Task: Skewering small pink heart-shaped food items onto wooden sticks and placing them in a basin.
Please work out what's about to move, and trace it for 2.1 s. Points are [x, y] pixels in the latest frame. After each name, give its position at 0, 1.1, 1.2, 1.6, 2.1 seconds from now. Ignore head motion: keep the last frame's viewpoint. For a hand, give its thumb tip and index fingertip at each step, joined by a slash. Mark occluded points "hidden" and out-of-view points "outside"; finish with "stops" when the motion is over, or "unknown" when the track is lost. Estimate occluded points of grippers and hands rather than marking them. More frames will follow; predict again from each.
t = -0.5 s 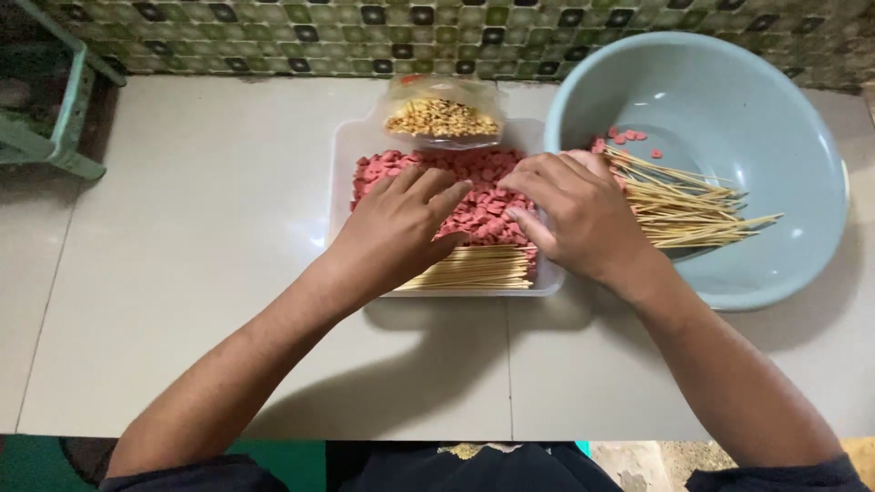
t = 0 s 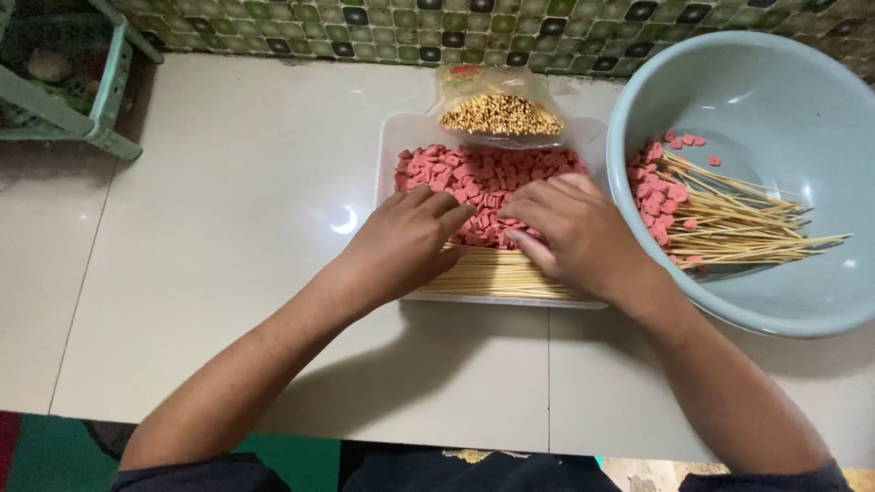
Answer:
left hand: [454, 249]/[468, 212] [457, 253]/[455, 245] [462, 251]/[459, 242] [441, 238]/[443, 230] [464, 239]/[463, 231]
right hand: [509, 233]/[504, 216] [486, 260]/[488, 246] [489, 253]/[488, 243] [514, 230]/[505, 223] [490, 240]/[476, 229]

